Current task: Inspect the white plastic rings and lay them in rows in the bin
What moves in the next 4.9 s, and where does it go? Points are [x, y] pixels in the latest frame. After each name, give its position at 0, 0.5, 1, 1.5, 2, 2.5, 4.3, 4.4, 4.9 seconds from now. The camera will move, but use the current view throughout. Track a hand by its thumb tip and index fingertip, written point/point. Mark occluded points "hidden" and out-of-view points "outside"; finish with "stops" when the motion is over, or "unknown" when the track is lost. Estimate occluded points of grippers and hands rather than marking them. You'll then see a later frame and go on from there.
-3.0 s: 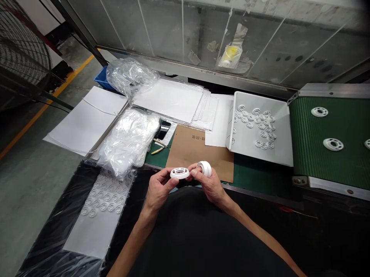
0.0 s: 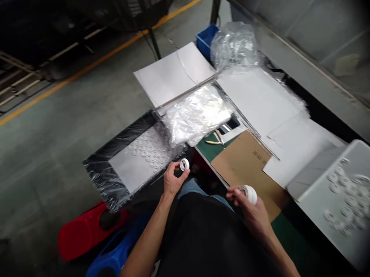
white plastic ring: [184, 165] [134, 163] [136, 164] [137, 161] [137, 162] hidden [138, 156] stops
white plastic ring: [247, 194] [232, 183] [228, 183] [226, 182] [227, 186] [236, 203] [227, 211] [229, 210] [221, 189]
white plastic ring: [252, 195] [236, 184] [232, 183] [229, 183] [231, 186] [240, 204] [229, 212] [231, 211] [223, 191]
red plastic stool: hidden [198, 161] [198, 161] [198, 161] [198, 161] [198, 161] [203, 185] [204, 182] hidden
left hand: [185, 168]/[180, 165] [136, 163]/[132, 163] [140, 160]/[138, 160] [142, 159]/[139, 158] [141, 159]/[138, 159] [145, 157]/[141, 155] [201, 176]/[201, 171] [203, 176]/[203, 171] unknown
right hand: [233, 188]/[230, 194] [220, 179]/[224, 193] [217, 180]/[220, 192] [214, 179]/[217, 192] [214, 182]/[214, 189] [225, 198]/[223, 203] [221, 205]/[217, 214] [223, 203]/[219, 212] [218, 188]/[215, 185]

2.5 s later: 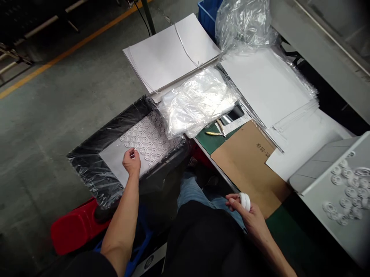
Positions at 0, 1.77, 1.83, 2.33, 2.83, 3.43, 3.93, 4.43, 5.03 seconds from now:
white plastic ring: [243, 202] [227, 207] [230, 205] [221, 183] [218, 190] [219, 198] [218, 192] [210, 186] [195, 178]
white plastic ring: [247, 202] [230, 208] [232, 207] [224, 185] [221, 193] [220, 200] [220, 194] [213, 187] [198, 179]
red plastic stool: [201, 155] [201, 178] [203, 176] hidden hidden [180, 177] [180, 177] [180, 177] hidden
left hand: [139, 150]/[134, 147] [200, 170]/[200, 164] [202, 169]/[202, 164] unknown
right hand: [230, 196]/[227, 201] [221, 200]/[217, 210] [224, 199]/[219, 207] [219, 182]/[215, 180] [215, 192]/[211, 186] [222, 196]/[215, 192] [220, 187]/[215, 186] [212, 183]/[210, 181] [196, 182]/[193, 177]

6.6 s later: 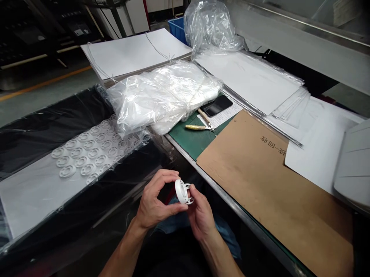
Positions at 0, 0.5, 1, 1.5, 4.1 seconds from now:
white plastic ring: [181, 192] [172, 183] [178, 185] [183, 196] [74, 181]
white plastic ring: [187, 195] [183, 196] [192, 188] [196, 187] [178, 202]
left hand: [189, 209]/[181, 182] [175, 196]/[174, 180] [179, 197]/[182, 178] [181, 199]/[187, 188] [54, 183]/[45, 192]
right hand: [193, 184]/[186, 195] [189, 187]/[182, 201] [191, 187]/[180, 188] [192, 188]/[186, 189] [181, 201]/[171, 204]

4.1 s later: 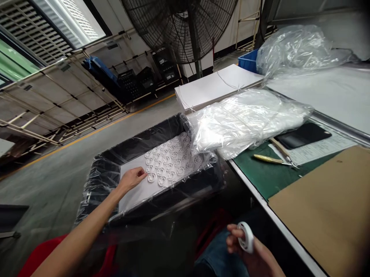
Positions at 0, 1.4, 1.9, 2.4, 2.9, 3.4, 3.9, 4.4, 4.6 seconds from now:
white plastic ring: [245, 237] [259, 242] [256, 237] [258, 245] [257, 248] [252, 243] [244, 231] [245, 238] [245, 237]
left hand: [149, 172]/[144, 176] [259, 254]/[264, 230] [271, 266]/[253, 225] [268, 270]/[259, 231] [255, 257]/[260, 237] [247, 248]/[256, 234] [248, 245]/[243, 224] [244, 253]/[247, 227] [241, 246]/[248, 227]
right hand: [250, 239]/[234, 235] [268, 236]/[251, 242] [264, 237]/[252, 252] [263, 235]/[252, 247] [264, 237]/[250, 238] [265, 240]/[256, 238] [269, 243]/[257, 238] [267, 245]/[256, 239] [266, 245]/[256, 240]

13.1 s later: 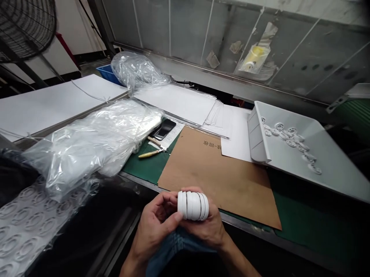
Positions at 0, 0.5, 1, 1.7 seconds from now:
left hand: [184, 212]/[179, 206] [181, 206]/[181, 196] [192, 217]/[190, 196] [186, 219]/[178, 196]
right hand: [176, 227]/[182, 196] [176, 219]/[184, 191] [176, 222]/[182, 194] [180, 224]/[186, 195]

